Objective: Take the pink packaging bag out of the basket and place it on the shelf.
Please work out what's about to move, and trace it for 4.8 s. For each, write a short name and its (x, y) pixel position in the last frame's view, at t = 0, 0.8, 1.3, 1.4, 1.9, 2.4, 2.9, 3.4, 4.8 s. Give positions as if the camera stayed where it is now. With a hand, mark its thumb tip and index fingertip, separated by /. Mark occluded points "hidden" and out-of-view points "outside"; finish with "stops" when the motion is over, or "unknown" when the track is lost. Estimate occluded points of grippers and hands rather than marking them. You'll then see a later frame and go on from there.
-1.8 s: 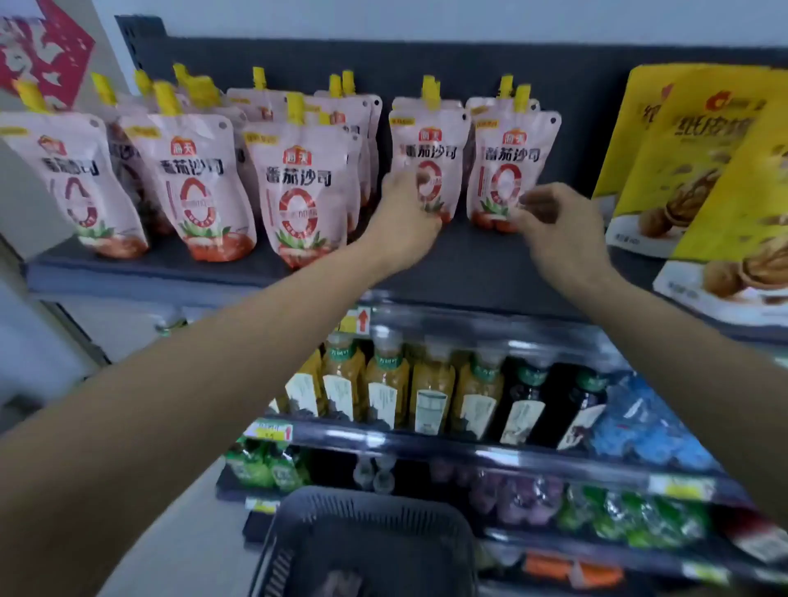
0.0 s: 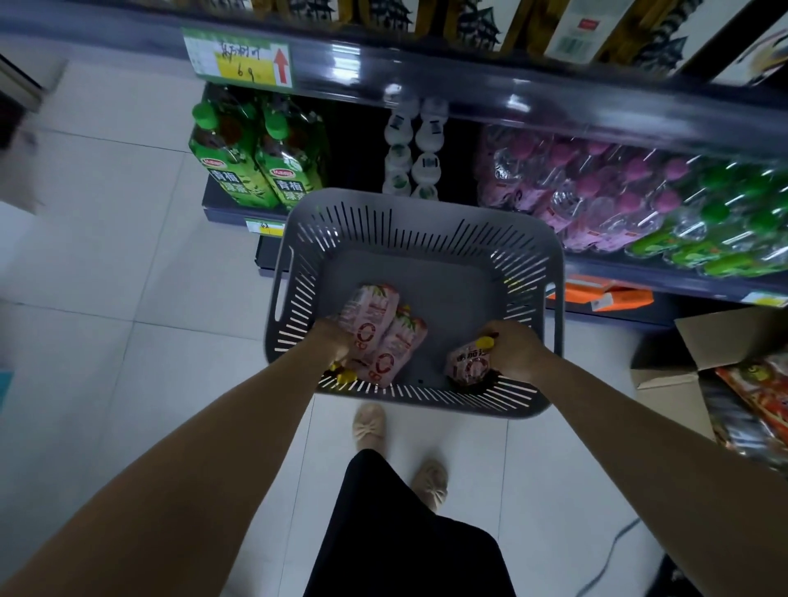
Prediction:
pink spouted ketchup pouch: (366, 319) (368, 265) (387, 221) (394, 197) hidden hidden hidden hidden hidden
pink spouted ketchup pouch: (469, 362) (471, 334) (535, 221) (578, 178) hidden hidden hidden hidden hidden
left hand: (352, 350)/(347, 342) (339, 266)/(351, 267) (335, 127)/(342, 142) (349, 25)/(344, 54) unknown
right hand: (495, 352)/(484, 345) (481, 319)/(482, 320) (619, 183)/(614, 162) (768, 71)/(750, 79) unknown

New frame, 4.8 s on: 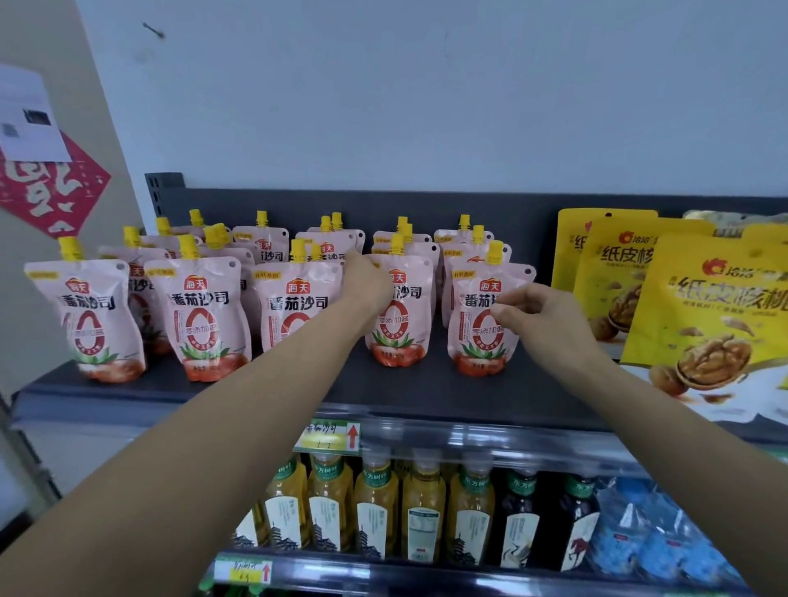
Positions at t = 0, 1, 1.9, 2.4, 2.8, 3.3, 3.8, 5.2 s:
pink spouted ketchup pouch: (485, 318) (448, 321) stops
pink spouted ketchup pouch: hidden (335, 285) (303, 266) (305, 263) (307, 263) (309, 261) (307, 261) (295, 145)
left hand: (377, 273)/(361, 256) (245, 214)/(260, 200) (262, 230)/(275, 215) (285, 261)/(299, 251) (288, 265)/(297, 262) (287, 252)/(302, 249) (286, 262)/(297, 258) (288, 197)/(295, 180)
right hand: (491, 303)/(493, 296) (324, 236)/(334, 237) (324, 262)/(333, 255) (326, 259)/(321, 253) (326, 258)/(325, 255) (326, 255)/(329, 256) (327, 259)/(325, 254) (326, 88)/(323, 91)

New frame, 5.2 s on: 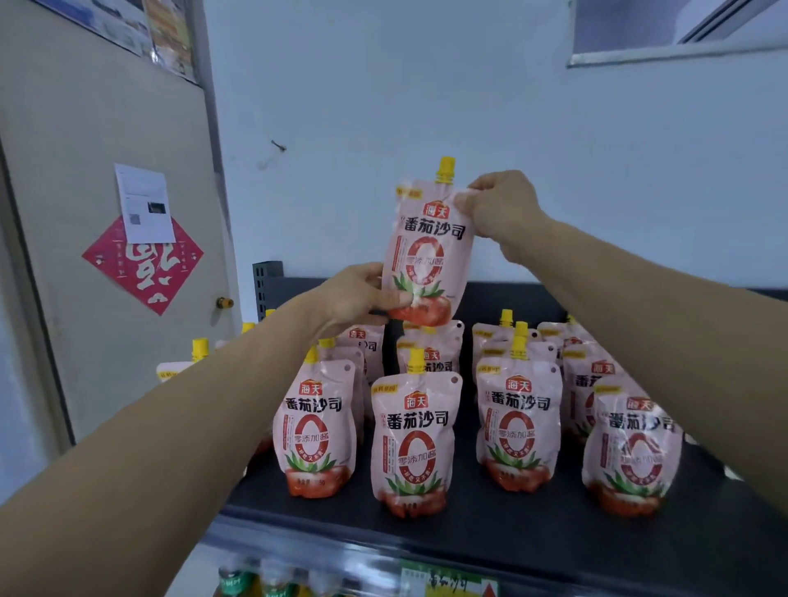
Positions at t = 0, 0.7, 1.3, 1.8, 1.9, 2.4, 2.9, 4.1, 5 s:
pink spouted ketchup pouch: (428, 254) (447, 249) (446, 252) (444, 254) (441, 259) (420, 333) (420, 360) (430, 375) hidden
left hand: (411, 301)/(413, 281) (414, 314)/(429, 267) (410, 298)/(411, 281) (386, 321)/(406, 286) (386, 313)/(393, 278) (397, 326)/(391, 303) (395, 356)/(403, 349) (404, 385)/(417, 358) (466, 588)/(477, 550)
right hand: (457, 198)/(458, 202) (497, 199)/(506, 201) (491, 204)/(501, 209) (484, 201)/(480, 202) (477, 203)/(471, 208) (435, 287)/(432, 295) (441, 346)/(443, 341) (455, 384)/(450, 363) outside/(507, 575)

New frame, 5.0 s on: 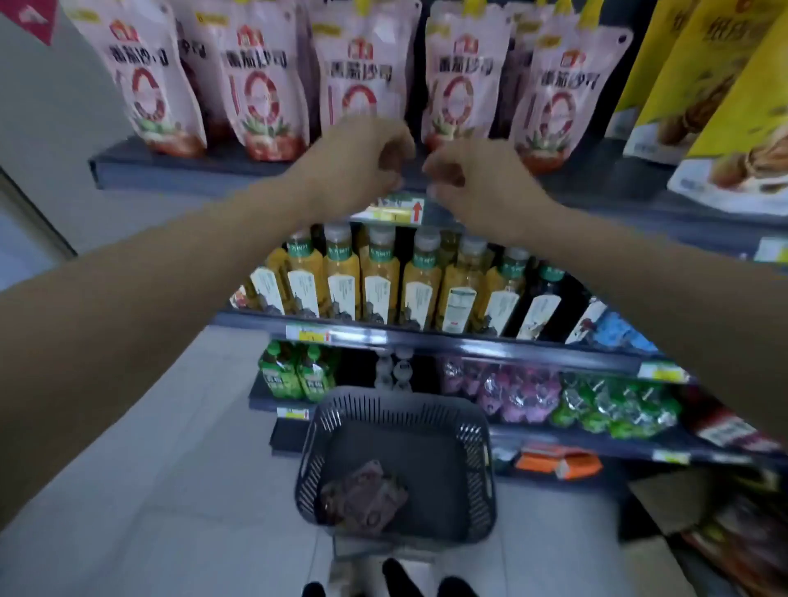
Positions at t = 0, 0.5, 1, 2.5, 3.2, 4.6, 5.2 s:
pink spouted ketchup pouch: (353, 489) (353, 489) (356, 491) (362, 494) (365, 459) (473, 69) (477, 103)
pink spouted ketchup pouch: (377, 506) (377, 506) (372, 515) (424, 452) (424, 438) (632, 64) (593, 98)
left hand: (396, 168)/(407, 149) (368, 455)/(368, 448) (346, 483)/(349, 488) (365, 533)/(378, 478) (364, 459)/(367, 447) (454, 69)/(460, 49) (459, 107)/(468, 87)
right hand: (437, 175)/(429, 169) (432, 460)/(438, 456) (385, 521)/(373, 495) (430, 459)/(430, 449) (428, 449)/(428, 442) (610, 112)/(607, 96) (564, 150)/(566, 119)

